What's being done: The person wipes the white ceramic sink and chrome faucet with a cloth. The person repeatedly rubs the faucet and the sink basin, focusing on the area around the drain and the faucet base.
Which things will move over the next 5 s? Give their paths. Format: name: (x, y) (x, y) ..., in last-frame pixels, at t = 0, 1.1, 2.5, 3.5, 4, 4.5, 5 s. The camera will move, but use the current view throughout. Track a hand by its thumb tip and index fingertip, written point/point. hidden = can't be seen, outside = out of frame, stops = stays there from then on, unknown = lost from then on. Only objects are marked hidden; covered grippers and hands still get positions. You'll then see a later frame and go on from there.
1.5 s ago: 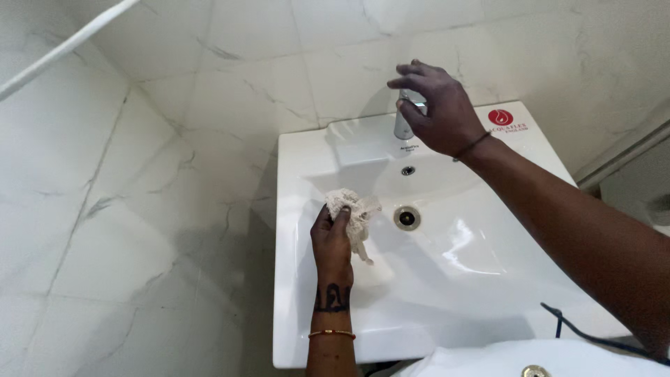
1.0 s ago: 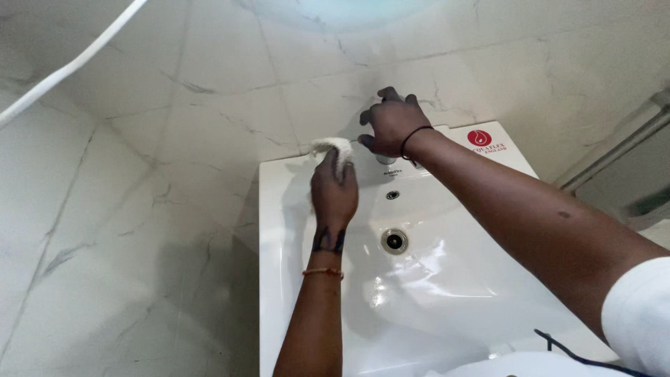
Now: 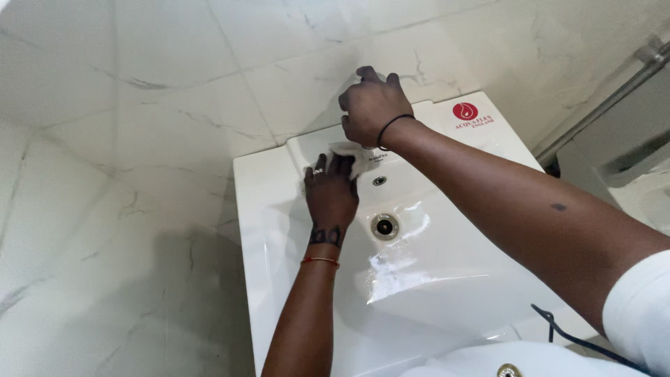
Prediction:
off-white cleaning cloth: (345, 158) (301, 145) (297, 150) (298, 148) (337, 158) (287, 148) (339, 156)
left hand: (352, 178)/(346, 156) (317, 160)/(304, 143) (300, 168)/(291, 159) (310, 168)/(299, 148) (363, 179)/(362, 153) (301, 172)/(290, 154) (366, 174)/(362, 150)

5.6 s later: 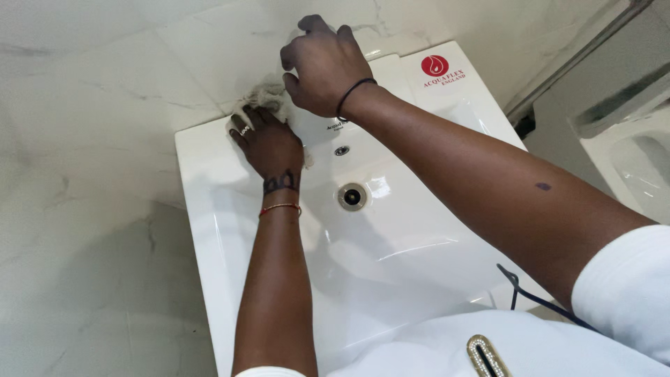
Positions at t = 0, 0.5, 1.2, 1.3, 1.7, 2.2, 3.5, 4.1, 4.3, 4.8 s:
off-white cleaning cloth: (266, 107) (282, 126) (267, 114) (271, 111) (287, 120) (269, 107) (279, 120) (272, 113) (263, 112) (281, 131)
left hand: (283, 122)/(257, 106) (303, 172)/(287, 123) (280, 129)/(257, 110) (280, 122)/(258, 103) (317, 133)/(305, 109) (277, 121)/(267, 104) (300, 138)/(290, 113) (280, 131)/(270, 111) (275, 130)/(265, 112) (292, 156)/(289, 133)

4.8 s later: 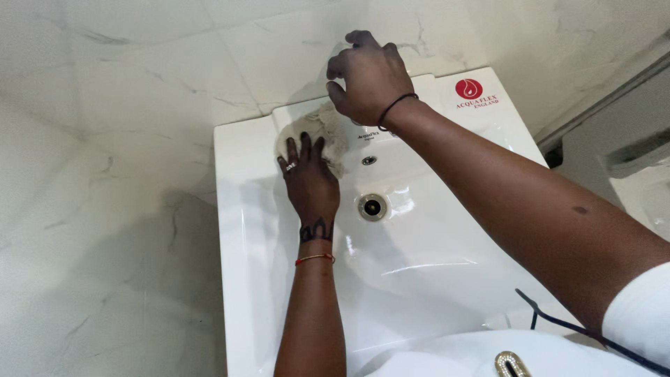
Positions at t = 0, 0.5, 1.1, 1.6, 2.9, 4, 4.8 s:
off-white cleaning cloth: (314, 134) (299, 123) (330, 124) (315, 116) (313, 121) (300, 117) (307, 108)
left hand: (322, 159)/(321, 137) (308, 143)/(298, 123) (346, 149)/(343, 129) (340, 137)/(329, 116) (323, 140)/(323, 129) (325, 140)/(317, 118) (317, 123)/(299, 109)

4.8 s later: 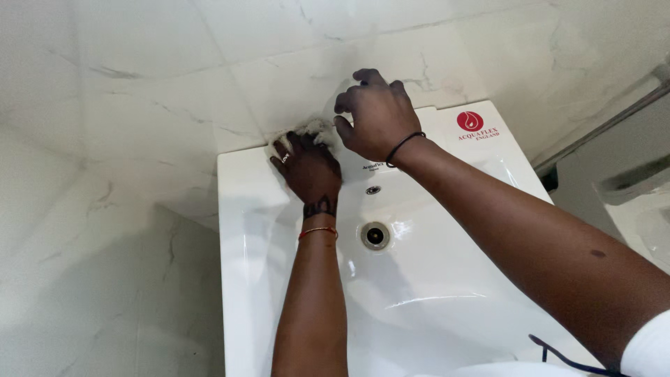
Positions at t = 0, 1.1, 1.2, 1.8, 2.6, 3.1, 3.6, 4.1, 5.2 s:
off-white cleaning cloth: (312, 135) (322, 158) (337, 164) (312, 139) (305, 160) (306, 157) (289, 146) (324, 155) (327, 147)
left hand: (322, 150)/(304, 135) (340, 185)/(335, 160) (352, 192)/(351, 165) (324, 156)/(317, 142) (313, 183)/(307, 164) (325, 185)/(317, 164) (314, 161)/(303, 146) (346, 184)/(338, 159) (367, 167)/(362, 147)

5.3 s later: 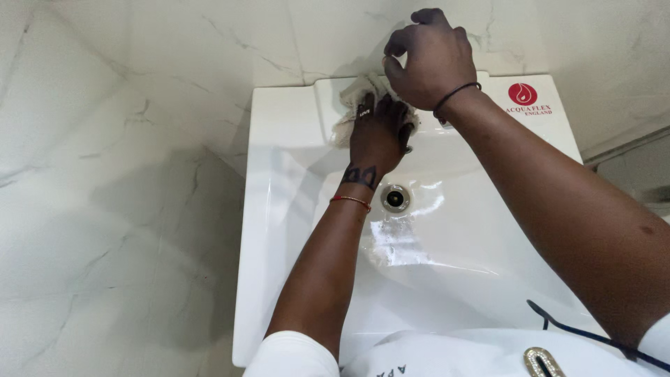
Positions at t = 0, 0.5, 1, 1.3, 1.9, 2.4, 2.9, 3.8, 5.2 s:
off-white cleaning cloth: (367, 98) (331, 86) (299, 93) (286, 95) (354, 106) (334, 88) (346, 106) (358, 102) (343, 88)
left hand: (406, 127)/(401, 107) (341, 101)/(331, 84) (305, 105)/(287, 87) (294, 108)/(276, 93) (379, 142)/(383, 117) (359, 110)/(350, 86) (362, 140)/(366, 116) (376, 137)/(381, 113) (348, 113)/(353, 93)

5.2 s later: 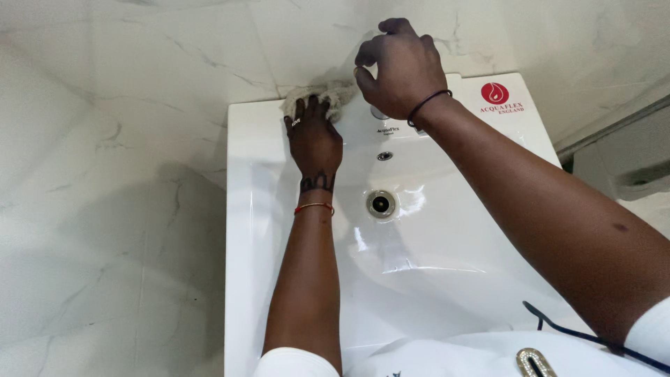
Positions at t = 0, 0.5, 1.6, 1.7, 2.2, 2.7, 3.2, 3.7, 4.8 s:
off-white cleaning cloth: (318, 99) (333, 111) (333, 109) (321, 106) (322, 103) (315, 108) (316, 106) (328, 107) (330, 97)
left hand: (326, 123)/(328, 103) (350, 145)/(360, 123) (340, 139)/(349, 119) (331, 134)/(338, 113) (336, 135)/(345, 112) (330, 137)/(332, 115) (336, 140)/(336, 118) (344, 139)/(348, 116) (354, 118)/(358, 97)

